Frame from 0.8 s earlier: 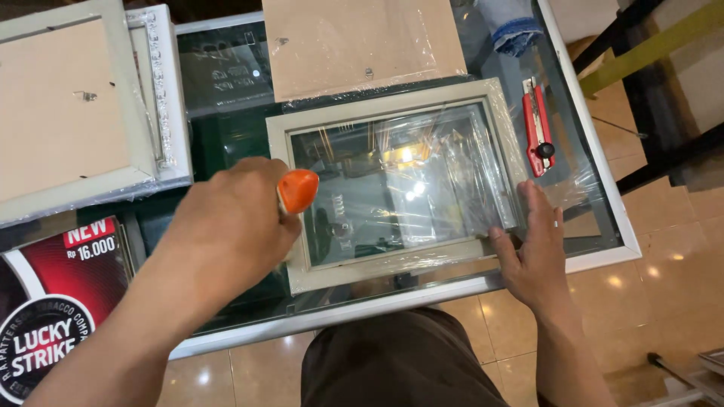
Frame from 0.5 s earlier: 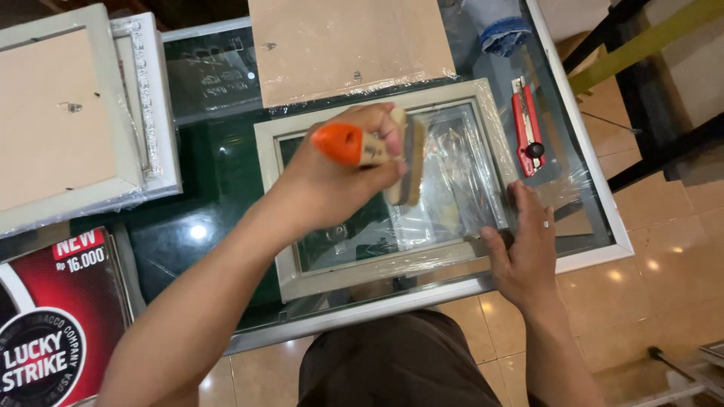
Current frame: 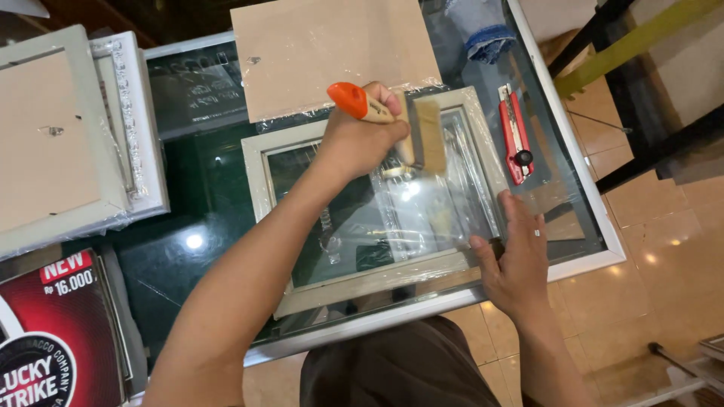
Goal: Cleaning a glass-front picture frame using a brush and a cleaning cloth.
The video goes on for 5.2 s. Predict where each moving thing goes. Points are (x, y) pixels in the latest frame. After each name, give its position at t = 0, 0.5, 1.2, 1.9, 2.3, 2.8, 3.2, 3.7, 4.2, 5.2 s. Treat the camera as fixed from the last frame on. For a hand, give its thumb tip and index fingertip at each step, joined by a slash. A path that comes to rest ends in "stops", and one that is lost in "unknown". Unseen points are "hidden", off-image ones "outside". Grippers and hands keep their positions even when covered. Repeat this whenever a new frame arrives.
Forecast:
paintbrush with orange-tipped wooden handle: (391, 122) (223, 193) (501, 110) (284, 96) (289, 151) (470, 121) (299, 231) (512, 177) (306, 279) (374, 225)
left hand: (400, 130)/(395, 120) (228, 213)/(227, 161) (309, 305)/(244, 233) (323, 327)/(240, 232) (326, 317)/(248, 233) (322, 312)/(248, 231) (323, 309)/(248, 230) (325, 312)/(250, 234) (327, 310)/(247, 235) (339, 304)/(252, 242)
right hand: (471, 238)/(503, 198) (459, 242)/(487, 190) (513, 121)/(498, 101) (276, 115)/(265, 63) (286, 151)/(281, 142) (463, 119)/(459, 107) (290, 234)/(282, 211) (491, 186)/(499, 157) (317, 296)/(289, 291) (376, 241)/(358, 219)

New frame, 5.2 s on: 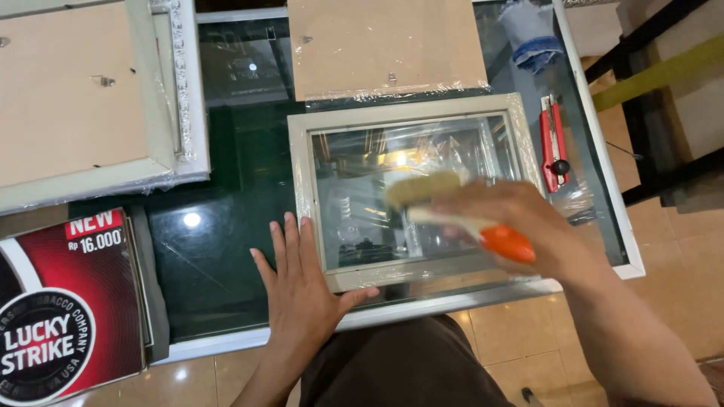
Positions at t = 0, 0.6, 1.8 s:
paintbrush with orange-tipped wooden handle: (450, 217) (570, 266) (587, 157)
right hand: (448, 233)/(432, 211) (569, 297)/(550, 270) (559, 186)/(573, 164)

